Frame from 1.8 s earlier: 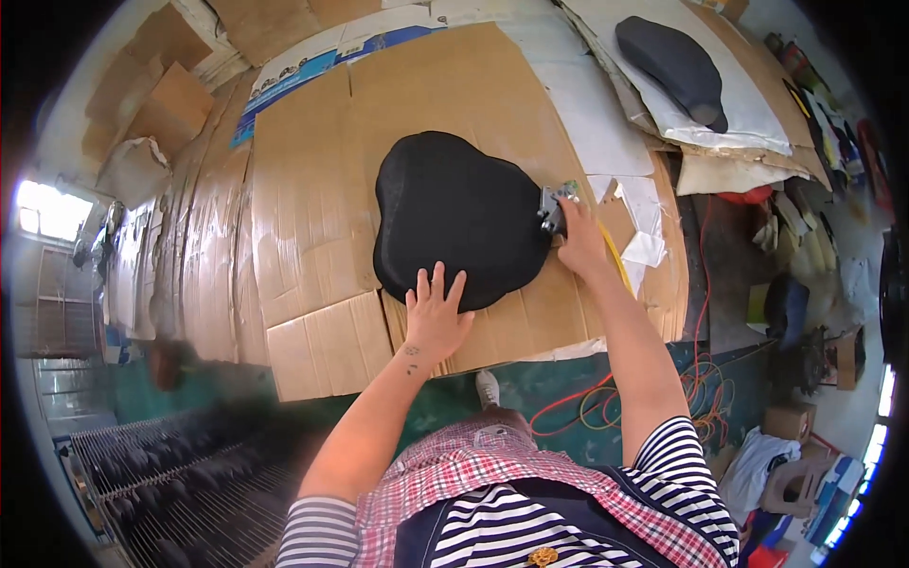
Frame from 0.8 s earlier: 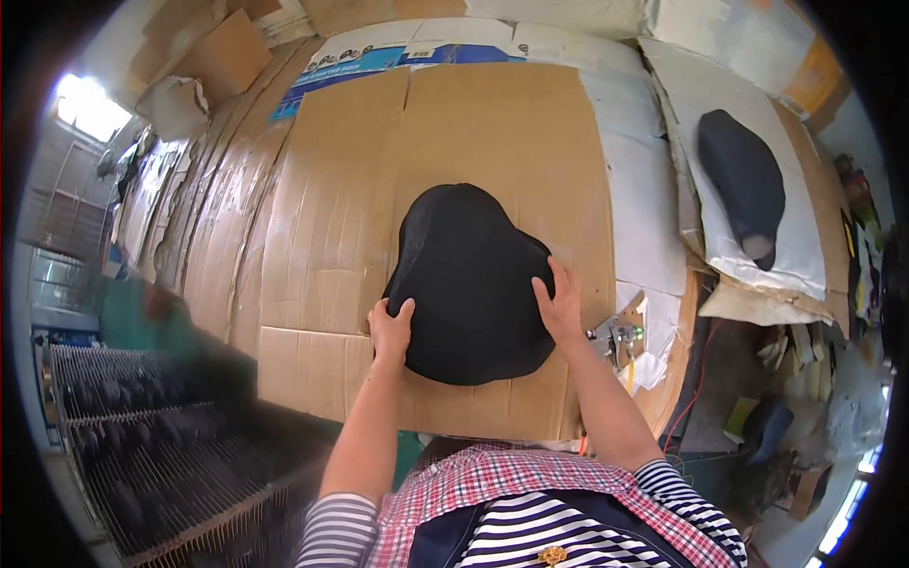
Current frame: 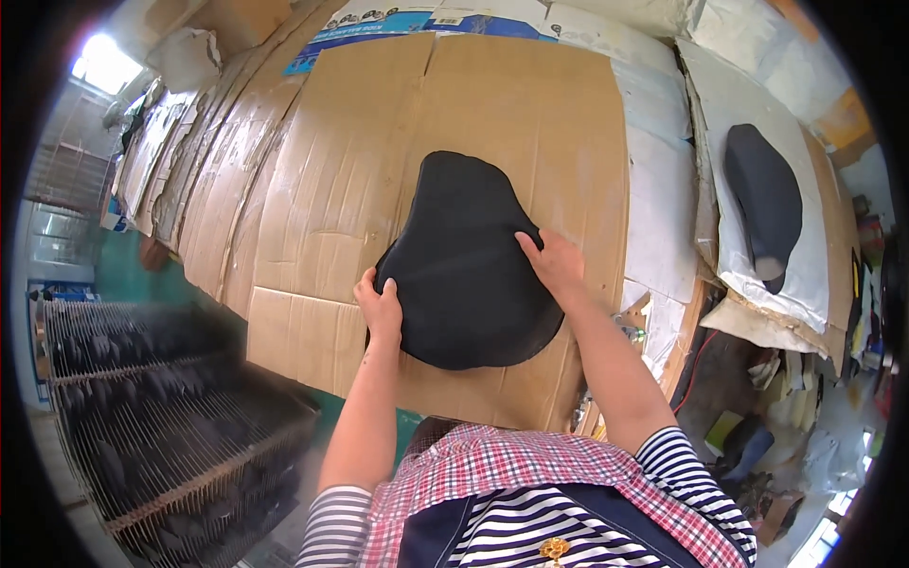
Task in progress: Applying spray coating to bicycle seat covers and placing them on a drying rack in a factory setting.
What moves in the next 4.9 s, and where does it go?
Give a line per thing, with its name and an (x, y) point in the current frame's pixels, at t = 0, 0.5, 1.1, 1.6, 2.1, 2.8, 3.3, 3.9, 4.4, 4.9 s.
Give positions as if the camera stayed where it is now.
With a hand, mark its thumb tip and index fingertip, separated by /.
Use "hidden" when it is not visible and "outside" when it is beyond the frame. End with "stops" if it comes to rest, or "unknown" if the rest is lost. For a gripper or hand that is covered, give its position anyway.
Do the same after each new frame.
metal spray gun with green nozzle: (626, 329) (613, 336) (609, 457) (505, 559) outside outside outside outside outside outside
left hand: (390, 280)/(373, 271) (452, 303)/(438, 268) (449, 306)/(431, 272) (373, 384)/(371, 373) (399, 377)/(388, 359) (377, 352)/(363, 329) (322, 380)/(310, 367) (332, 363)/(324, 351) (396, 336)/(390, 321) (410, 306)/(396, 293)
right hand: (524, 239)/(546, 245) (589, 359)/(608, 326) (593, 464)/(632, 424) (510, 541)/(525, 508) outside outside outside/(606, 567) outside/(652, 560) outside/(672, 537) outside/(669, 545)

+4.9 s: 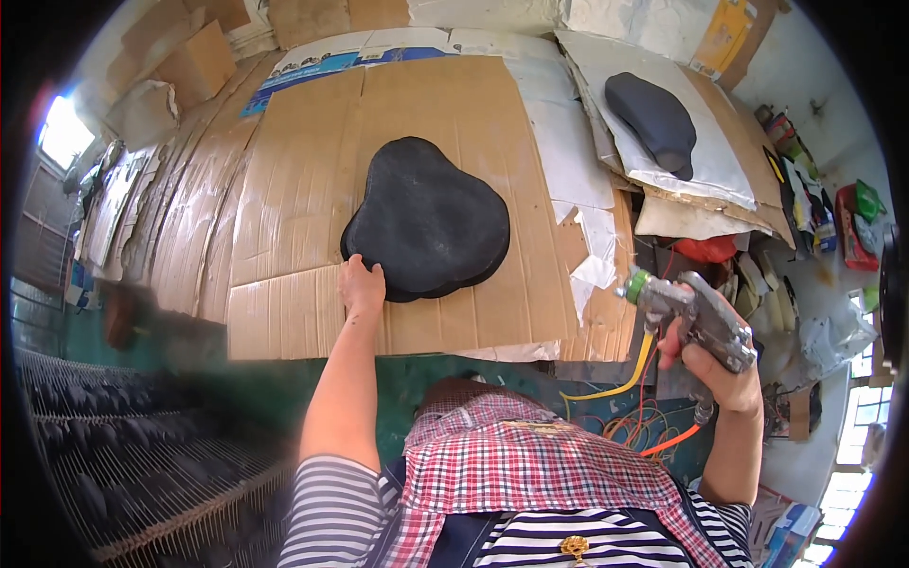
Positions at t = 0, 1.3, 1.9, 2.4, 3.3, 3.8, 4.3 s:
metal spray gun with green nozzle: (689, 312) (676, 326) (693, 395) (690, 321) (700, 311) (700, 320) (698, 361)
black seat cover: (426, 217) (417, 111) (216, 257) (209, 309) (225, 310) (230, 300) (240, 316)
left hand: (374, 266)/(360, 260) (364, 75)/(358, 63) (126, 272)/(129, 253) (125, 338)/(118, 326) (146, 330)/(138, 309) (152, 324)/(147, 306) (159, 325)/(154, 306)
right hand: (683, 363)/(680, 291) (681, 362)/(670, 298) (690, 436)/(686, 366) (675, 366)/(677, 305) (691, 355)/(688, 300) (690, 377)/(689, 302) (698, 402)/(694, 332)

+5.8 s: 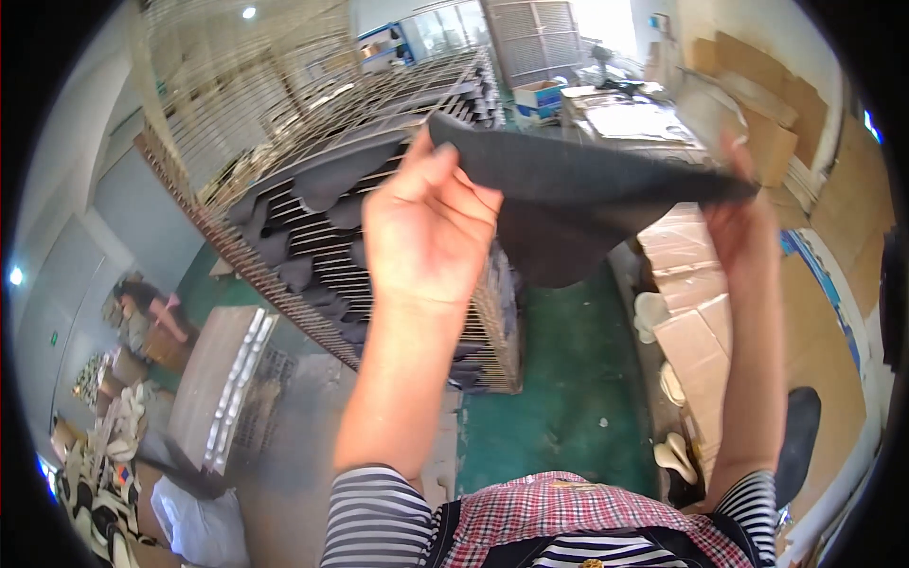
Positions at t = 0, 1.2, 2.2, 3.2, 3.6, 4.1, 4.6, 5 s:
black seat cover: (575, 192) (355, 157) (355, 157) (355, 157) (355, 157) (355, 157) (355, 157) hidden
black seat cover: hidden hidden (787, 440) (856, 335) (781, 200) (404, 26) (366, 131) (360, 136)
left hand: (446, 149)/(448, 115) (201, 214)/(189, 210) (745, 400)/(742, 402) (853, 282)/(854, 275) (724, 138)/(733, 138) (310, 46)/(316, 42) (275, 161)/(259, 167) (307, 124)/(304, 123)
right hand: (743, 161)/(726, 136) (344, 8)/outside (752, 450)/(754, 453) (866, 399)/(861, 374) (850, 195)/(848, 163) outside (437, 77)/(450, 61) (599, 111)/(597, 105)

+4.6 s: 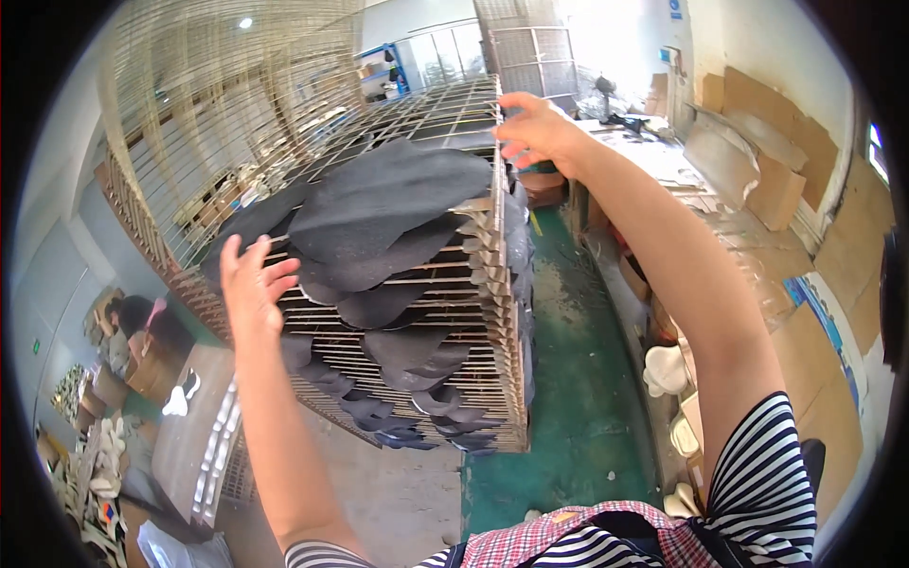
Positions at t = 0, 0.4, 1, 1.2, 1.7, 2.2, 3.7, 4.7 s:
black seat cover: (386, 199) (373, 198) (387, 178) (378, 194) hidden hidden hidden hidden
left hand: (263, 238)/(240, 238) (301, 174)/(297, 171) (326, 157)/(322, 149) (315, 154)/(300, 164) (516, 312)/(497, 286) (752, 529)/(773, 513) (635, 500)/(634, 497) (692, 444)/(693, 434)
right hand: (492, 133)/(501, 110) (691, 211)/(681, 195) (761, 331)/(757, 324) (755, 343)/(750, 335) (786, 515)/(799, 505) outside/(778, 558) unknown

